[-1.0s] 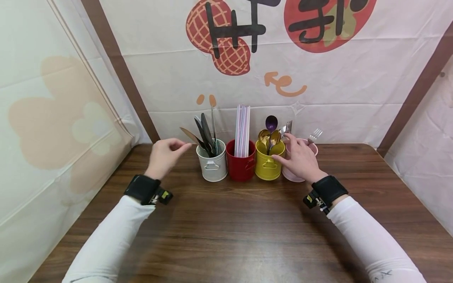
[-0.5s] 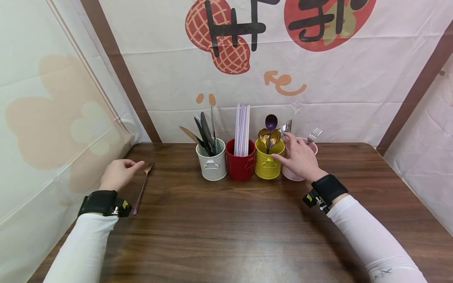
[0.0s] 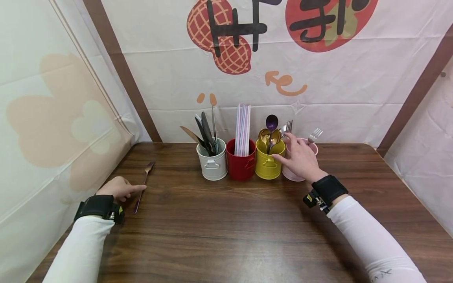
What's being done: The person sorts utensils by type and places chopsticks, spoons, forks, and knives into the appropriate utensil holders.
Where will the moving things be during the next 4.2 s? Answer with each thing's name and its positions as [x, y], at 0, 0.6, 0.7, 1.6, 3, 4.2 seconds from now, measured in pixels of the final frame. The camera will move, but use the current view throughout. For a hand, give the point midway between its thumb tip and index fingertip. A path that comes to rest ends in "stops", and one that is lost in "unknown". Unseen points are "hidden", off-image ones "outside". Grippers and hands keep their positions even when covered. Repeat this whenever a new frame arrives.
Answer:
iridescent purple fork: [144, 186] [144, 186] [144, 186] [139, 149] [232, 103] [281, 133]
left hand: [128, 191] [133, 192] [133, 192] [135, 154] [230, 112] [277, 142]
right hand: [270, 145] [269, 145] [269, 145] [290, 137] [298, 143] [298, 144]

